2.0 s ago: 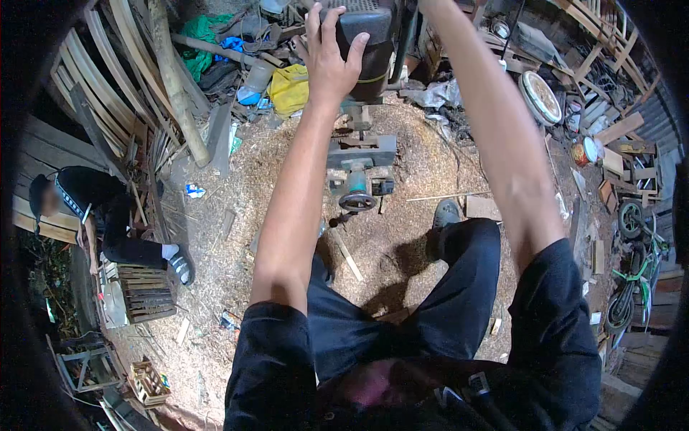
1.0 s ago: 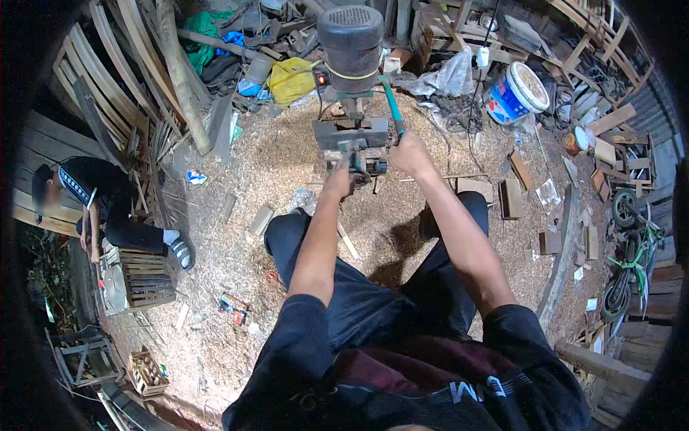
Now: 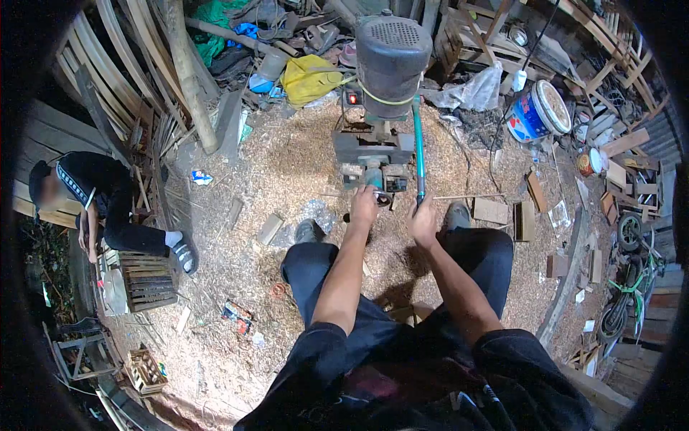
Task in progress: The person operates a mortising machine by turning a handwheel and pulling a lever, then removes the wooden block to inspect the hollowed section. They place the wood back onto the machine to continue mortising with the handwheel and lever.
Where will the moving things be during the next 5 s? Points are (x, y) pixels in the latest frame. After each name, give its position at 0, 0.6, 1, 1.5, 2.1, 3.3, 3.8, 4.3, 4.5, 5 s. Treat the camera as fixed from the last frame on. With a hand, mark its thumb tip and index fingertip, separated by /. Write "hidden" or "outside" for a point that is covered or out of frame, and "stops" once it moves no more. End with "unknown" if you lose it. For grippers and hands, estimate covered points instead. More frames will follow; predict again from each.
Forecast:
metal handwheel: (376, 198) (375, 201) (375, 201) (375, 201) (375, 201) (373, 195) (366, 186) (372, 195) (371, 189) (373, 201)
green lever with black grip: (419, 156) (431, 139) (446, 29) (471, 5) stops
left hand: (374, 197)/(374, 190) (357, 150)/(342, 121) (358, 121)/(344, 76) (351, 148)/(340, 122) (348, 200)/(340, 204) (348, 188)/(358, 187) (339, 188)/(347, 196) (350, 194)/(358, 200) (344, 193)/(352, 205) (344, 191)/(356, 200)
right hand: (414, 202)/(428, 194) (437, 178)/(446, 166) (461, 1)/outside (438, 79)/(440, 75) (407, 199)/(414, 199) (394, 202)/(396, 208) (383, 171)/(387, 173) (389, 187)/(395, 188) (378, 169)/(386, 169) (390, 200)/(400, 200)

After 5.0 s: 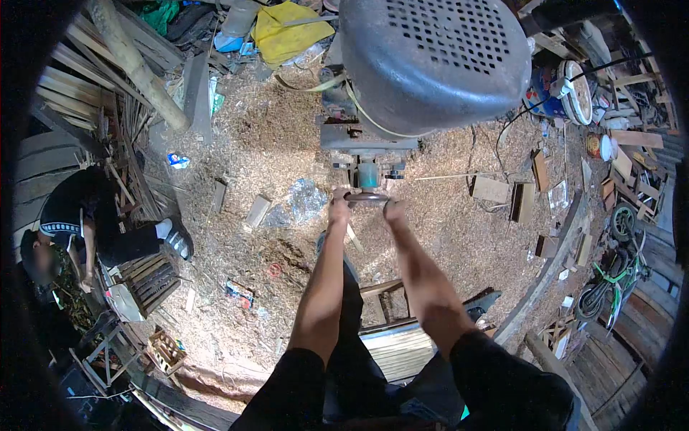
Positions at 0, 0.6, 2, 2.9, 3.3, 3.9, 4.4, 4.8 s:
mortised wooden block: (366, 137) (366, 140) (451, 165) hidden hidden hidden hidden hidden
left hand: (334, 184)/(348, 190) (320, 132)/(315, 130) (415, 174)/(401, 158) unknown
right hand: (385, 193)/(396, 188) (402, 145)/(417, 147) (483, 168)/(502, 162) unknown

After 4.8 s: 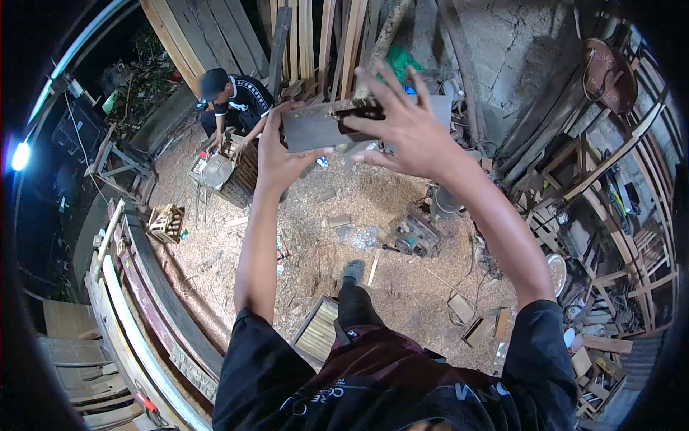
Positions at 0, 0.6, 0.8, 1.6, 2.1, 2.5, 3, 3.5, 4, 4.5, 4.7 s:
mortised wooden block: (350, 122) (355, 132) (359, 133) (357, 116) (351, 121) (352, 131) (358, 133) (366, 136) (370, 138) (363, 144) (362, 142)
left hand: (331, 151)/(297, 107) (342, 157)/(315, 111) (337, 157)/(310, 111) (331, 143)/(297, 99) (327, 149)/(299, 105) (328, 157)/(302, 114) (334, 159)/(310, 114) (341, 160)/(321, 117) (344, 162)/(328, 120) (337, 167)/(322, 124) (337, 167)/(319, 124)
right hand: (358, 156)/(358, 118) (374, 158)/(378, 128) (392, 156)/(401, 132) (410, 132)/(401, 108) (396, 133)/(385, 116) (412, 142)/(408, 130) (408, 141)/(405, 130) (411, 153)/(406, 135) (414, 156)/(410, 137) (410, 156)/(409, 147) (407, 151)/(408, 145)

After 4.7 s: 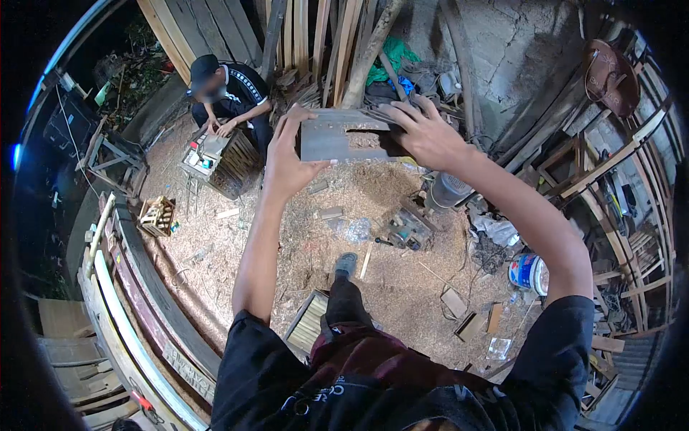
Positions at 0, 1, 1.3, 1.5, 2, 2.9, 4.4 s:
mortised wooden block: (357, 135) (332, 110) (334, 101) (343, 98) (341, 79) (390, 107) (398, 87)
left hand: (330, 162)/(312, 116) (309, 141)/(274, 101) (311, 132)/(276, 88) (315, 130)/(276, 85) (311, 99)/(289, 70) (339, 80)/(349, 94) (372, 113)/(368, 77)
right hand: (406, 145)/(407, 139) (400, 126)/(385, 105) (392, 121)/(380, 98) (414, 122)/(406, 90) (382, 93)/(402, 61) (437, 89)/(426, 102) (417, 103)/(437, 44)

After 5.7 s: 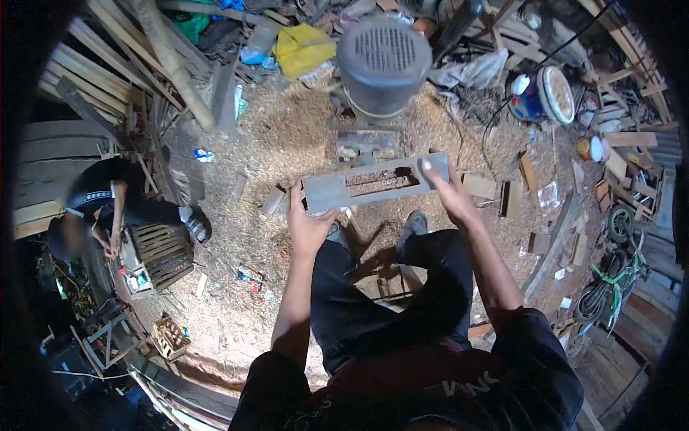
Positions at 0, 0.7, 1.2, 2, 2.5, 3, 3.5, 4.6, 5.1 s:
mortised wooden block: (375, 182) (369, 207) (421, 210) (405, 142) (369, 134) stops
left hand: (337, 211)/(307, 180) (335, 231)/(308, 208) (343, 239)/(320, 219) (367, 177)/(354, 166) (367, 178)/(356, 167) (365, 177)/(357, 168) (345, 179)/(339, 180) (344, 172)/(343, 168) (361, 180)/(356, 181)
right hand: (426, 164)/(436, 153) (427, 194)/(417, 179) (476, 207)/(465, 189) (440, 140)/(439, 138) (398, 128)/(405, 127) (396, 129)/(406, 132) (400, 158)/(401, 161) (395, 169)/(385, 171) (381, 178)/(377, 181)

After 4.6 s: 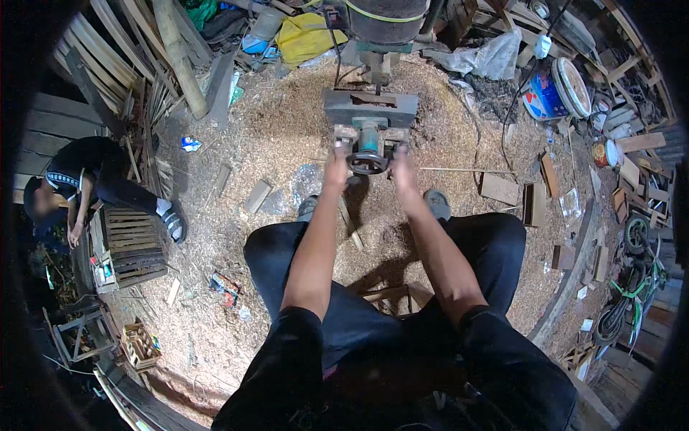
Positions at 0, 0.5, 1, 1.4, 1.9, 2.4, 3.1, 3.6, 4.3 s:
left hand: (340, 148)/(341, 149) (362, 153)/(356, 159) (339, 148)/(327, 150) (342, 164)/(333, 160) (342, 144)/(336, 145) (358, 133)/(351, 129) (346, 175)/(344, 180) (351, 180)/(348, 182) (353, 152)/(353, 157)
right hand: (406, 146)/(393, 152) (388, 158)/(383, 166) (425, 146)/(402, 145) (423, 134)/(394, 135) (410, 142)/(393, 144) (399, 145)/(387, 147) (391, 160)/(383, 163) (398, 168)/(391, 177) (391, 156)/(386, 161)

